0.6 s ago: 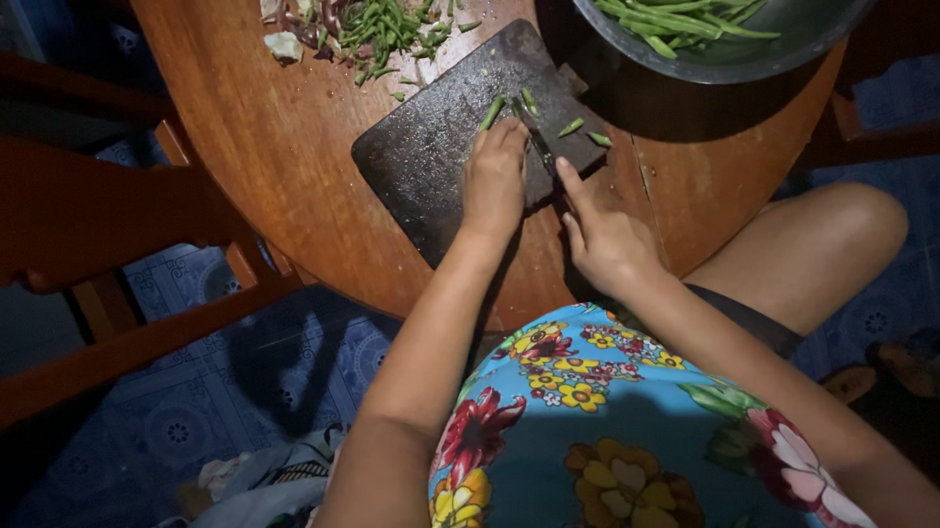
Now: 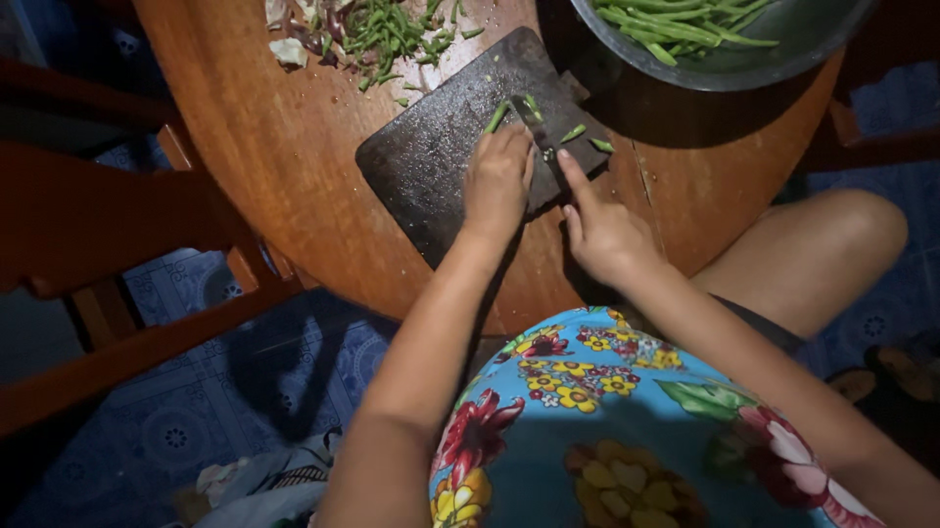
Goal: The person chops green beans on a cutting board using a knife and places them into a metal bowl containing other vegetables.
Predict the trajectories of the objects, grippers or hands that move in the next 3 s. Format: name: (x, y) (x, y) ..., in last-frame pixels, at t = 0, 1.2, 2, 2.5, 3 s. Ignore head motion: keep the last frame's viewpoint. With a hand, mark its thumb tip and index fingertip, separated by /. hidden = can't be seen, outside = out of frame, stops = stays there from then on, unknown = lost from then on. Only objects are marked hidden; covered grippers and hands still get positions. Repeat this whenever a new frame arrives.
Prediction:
knife with purple handle: (551, 158) (626, 163) (684, 147) (741, 27) (558, 116)
bunch of chopped green bean pieces: (573, 132) (600, 141) (670, 40) hidden hidden
left hand: (528, 147)/(527, 135) (595, 158)/(585, 106) (647, 45)/(656, 10) outside (499, 156)/(484, 144)
right hand: (566, 214)/(566, 151) (630, 215)/(648, 152) (663, 151)/(694, 67) (711, 68)/outside (560, 150)/(566, 73)

